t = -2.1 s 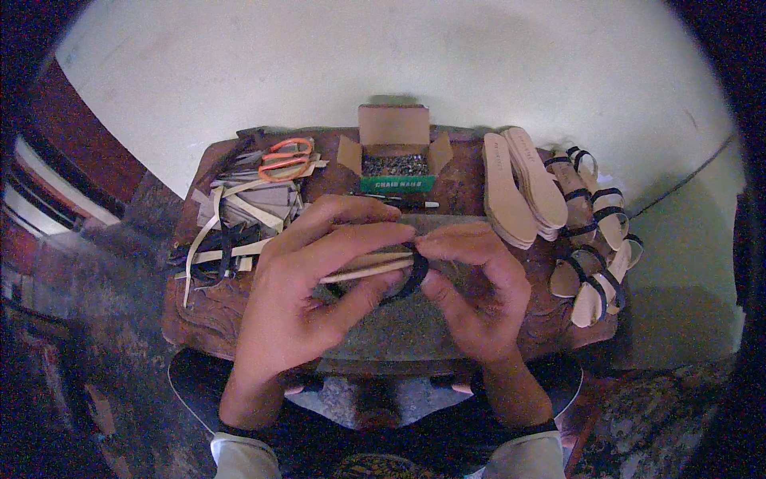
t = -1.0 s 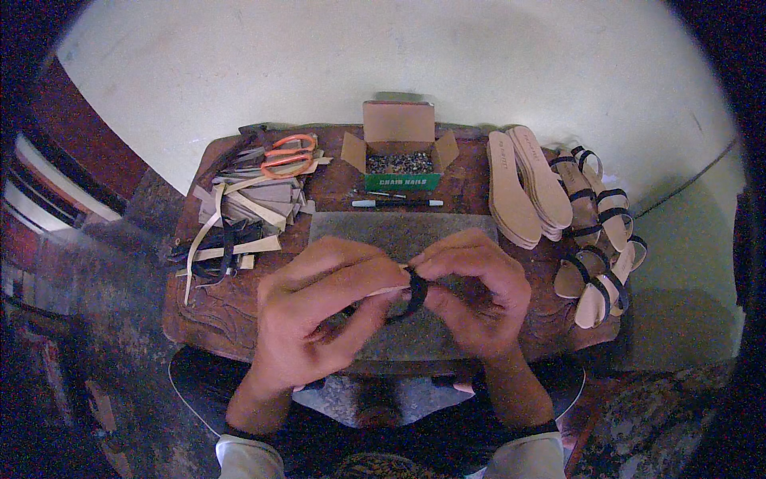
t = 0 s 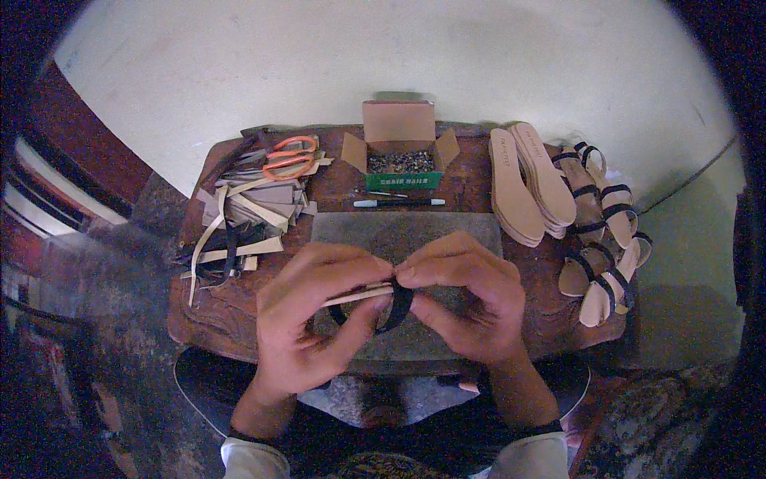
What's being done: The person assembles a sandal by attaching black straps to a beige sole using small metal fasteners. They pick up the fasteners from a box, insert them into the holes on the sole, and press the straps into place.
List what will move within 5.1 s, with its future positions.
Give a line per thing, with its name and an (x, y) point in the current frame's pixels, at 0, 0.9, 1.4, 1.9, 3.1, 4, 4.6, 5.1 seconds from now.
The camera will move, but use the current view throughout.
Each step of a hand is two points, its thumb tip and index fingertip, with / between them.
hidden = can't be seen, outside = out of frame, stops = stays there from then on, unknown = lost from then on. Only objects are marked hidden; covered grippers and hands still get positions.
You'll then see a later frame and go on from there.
beige sandal sole with black toe strap: (369, 296) (422, 305) (394, 292) (393, 265) (403, 273) (425, 283) stops
long cream strap: (214, 224) (214, 224) (214, 224) (214, 224) (214, 224) (217, 229) (196, 227) (216, 172)
curved black strap with cream backing: (231, 239) (231, 239) (231, 239) (231, 239) (231, 239) (231, 239) (219, 219) (234, 192)
left hand: (375, 298)/(384, 271) (404, 254)/(400, 242) (361, 255)/(362, 249) (337, 255)/(335, 251) (358, 276)/(356, 268) (210, 275)/(209, 272) (191, 268)/(196, 260) (185, 232)/(182, 220)
right hand: (406, 303)/(410, 280) (430, 260)/(425, 233) (386, 280)/(378, 252) (374, 314)/(375, 287) (434, 295)/(411, 246) (234, 263)/(237, 249) (226, 218)/(241, 215) (247, 172)/(261, 177)

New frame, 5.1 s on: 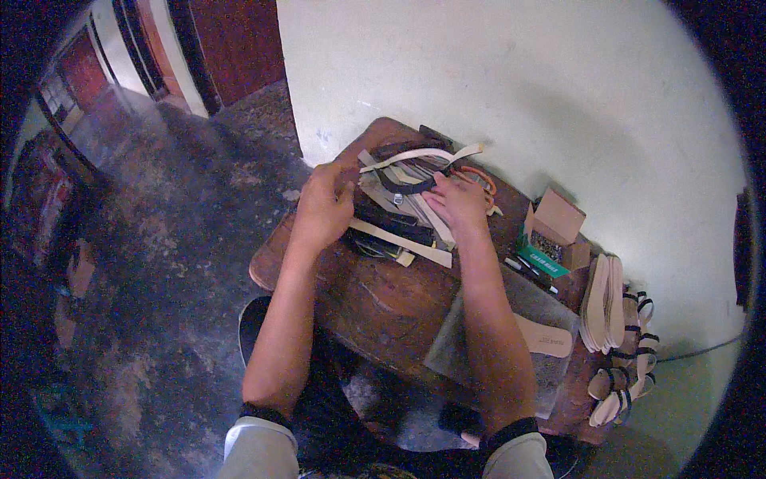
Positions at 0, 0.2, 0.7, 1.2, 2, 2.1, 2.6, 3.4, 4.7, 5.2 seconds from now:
beige sandal sole with black toe strap: (539, 336) (539, 336) (539, 336) (539, 336) (539, 336) (539, 336) (527, 356) (533, 369) (532, 375) (529, 376)
black strap with beige underside: hidden hidden (384, 221) (507, 323) (609, 332) (603, 323) (598, 315) (573, 299) (561, 300) (562, 302)
left hand: (350, 183)/(349, 170) (353, 211)/(358, 200) (355, 224)/(367, 204) (476, 301)/(498, 280) (530, 316)/(529, 309) (518, 313)/(510, 305) (512, 348)/(509, 328) (519, 354)/(520, 338) (520, 360)/(516, 349) (517, 358)/(511, 348)
right hand: (432, 172)/(434, 182) (419, 196)/(424, 194) (401, 230)/(401, 213) (514, 370)/(524, 343) (594, 333)/(594, 324) (591, 324)/(591, 315) (565, 325)/(569, 316) (543, 344)/(546, 319) (538, 348)/(536, 327) (534, 358)/(534, 329)

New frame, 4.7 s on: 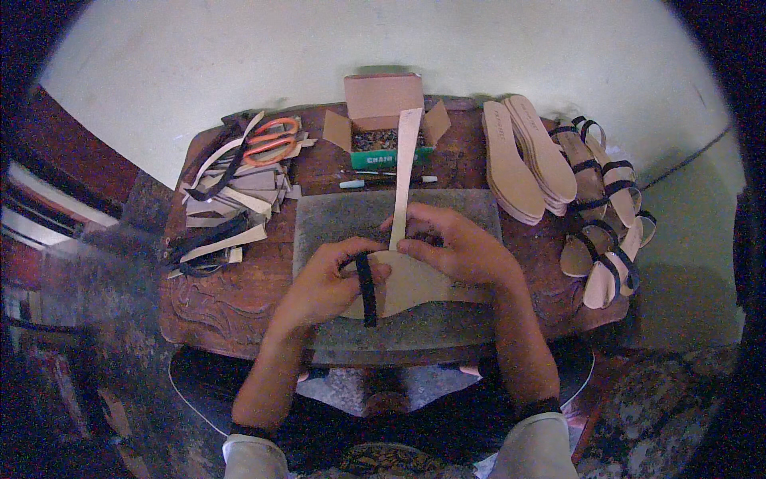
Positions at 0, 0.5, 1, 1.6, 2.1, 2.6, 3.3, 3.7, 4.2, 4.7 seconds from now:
beige sandal sole with black toe strap: (416, 281) (409, 286) (408, 294) (393, 258) (390, 255) (386, 255) (389, 257) (374, 261) (372, 268) (372, 268)
black strap with beige underside: (403, 180) (406, 182) (396, 192) (353, 173) (350, 175) (347, 175) (352, 172) stops
small metal tack: hidden hidden hidden hidden hidden hidden (407, 202) (374, 245) (365, 247) (367, 246)
left hand: (384, 272)/(384, 259) (374, 272)/(375, 262) (376, 279)/(378, 273) (355, 257)/(358, 250) (351, 258)/(352, 244) stops
right hand: (403, 249)/(389, 226) (401, 262)/(388, 229) (400, 273)/(387, 241) (426, 188)/(428, 177) (410, 140)/(409, 135) (405, 138)/(411, 133) (412, 202)/(414, 194) (383, 256)/(382, 246) (377, 254)/(374, 242) (377, 252)/(377, 238)

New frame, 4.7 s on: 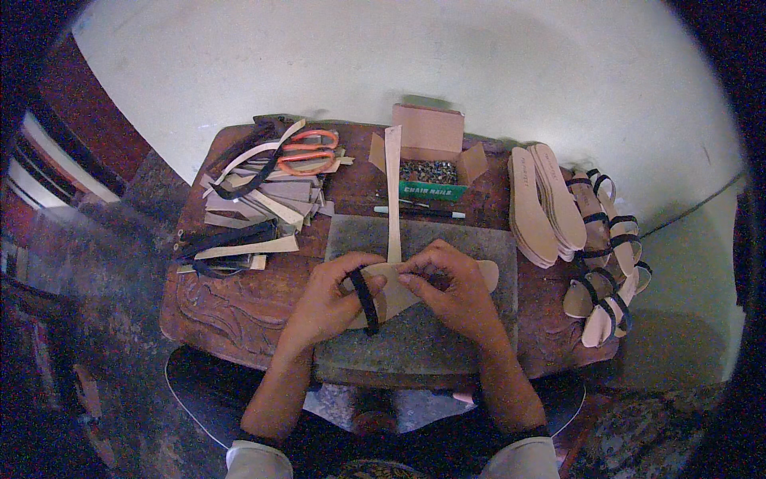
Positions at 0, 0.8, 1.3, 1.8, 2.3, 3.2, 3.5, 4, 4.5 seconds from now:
black strap with beige underside: (394, 195) (407, 193) (420, 204) (436, 222) (441, 239) (425, 205) (408, 196) (410, 208) (429, 294)
right hand: (407, 280)/(409, 267) (402, 279)/(406, 252) (402, 276)/(408, 258) (399, 274)/(407, 259) (398, 272)/(407, 262) (398, 266)/(403, 255) (409, 261)/(409, 223) (419, 247)/(413, 222) (437, 287)/(423, 269)

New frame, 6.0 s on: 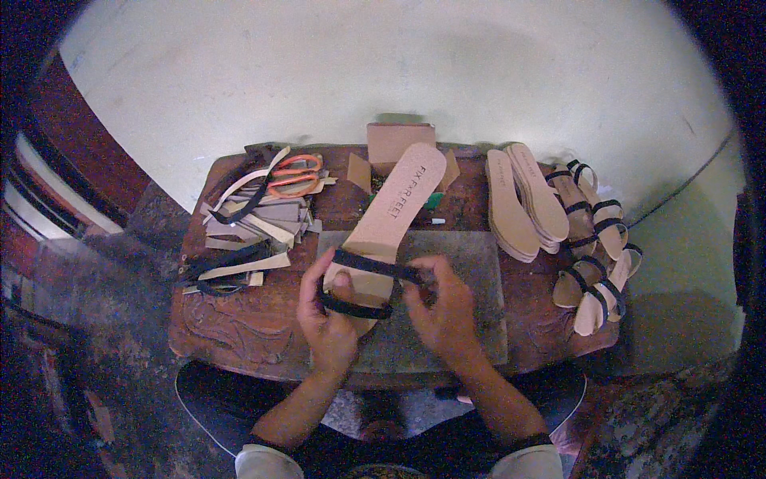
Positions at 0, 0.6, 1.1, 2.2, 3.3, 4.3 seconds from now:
beige sandal sole with black toe strap: (385, 228) (392, 224) (392, 222) (337, 276) (335, 274) (338, 265)
black strap with beige underside: (377, 266) (387, 272) (395, 271) (387, 306) (387, 304) (375, 285)
left hand: (345, 275)/(332, 253) (354, 288)/(338, 263) (380, 297)/(353, 264) (374, 292)/(373, 281) (379, 288)/(374, 277) (363, 274)/(359, 265)
right hand: (412, 286)/(416, 267) (414, 285)/(424, 261) (425, 282)/(432, 252) (406, 296)/(401, 278) (403, 293)/(398, 268) (434, 184)/(437, 178)

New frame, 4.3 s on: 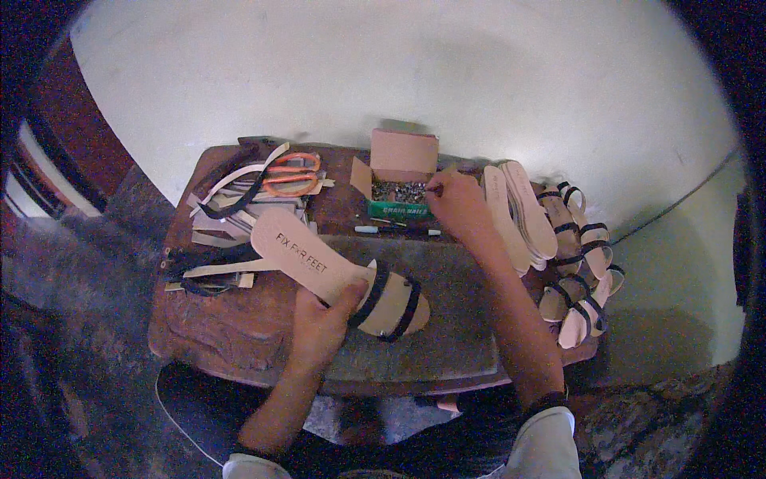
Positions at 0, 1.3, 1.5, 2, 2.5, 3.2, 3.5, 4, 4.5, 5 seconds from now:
beige sandal sole with black toe strap: (335, 273) (340, 271) (337, 272) (343, 274) (342, 275) (345, 278) stops
black strap with beige underside: (372, 295) (378, 294) (378, 294) (385, 300) (390, 301) (396, 299) (396, 300) (396, 302) (396, 308) (394, 310)
small metal tack: hidden hidden (411, 182) (424, 267) hidden hidden hidden hidden (391, 283) (387, 285)
left hand: (362, 284)/(356, 274) (365, 284)/(363, 276) (363, 284)/(362, 274) (371, 288)/(366, 278) (373, 290)/(368, 279) (377, 293)/(372, 281) (378, 294)/(375, 282) (378, 295)/(375, 282) stops
right hand: (431, 196)/(434, 189) (420, 184)/(430, 180) (413, 181)/(421, 181) (429, 274)/(428, 264) (406, 294)/(405, 282) (403, 297)/(402, 281) (403, 297)/(401, 283) (400, 291)/(397, 270) (403, 295)/(395, 275) (392, 296)/(397, 287)

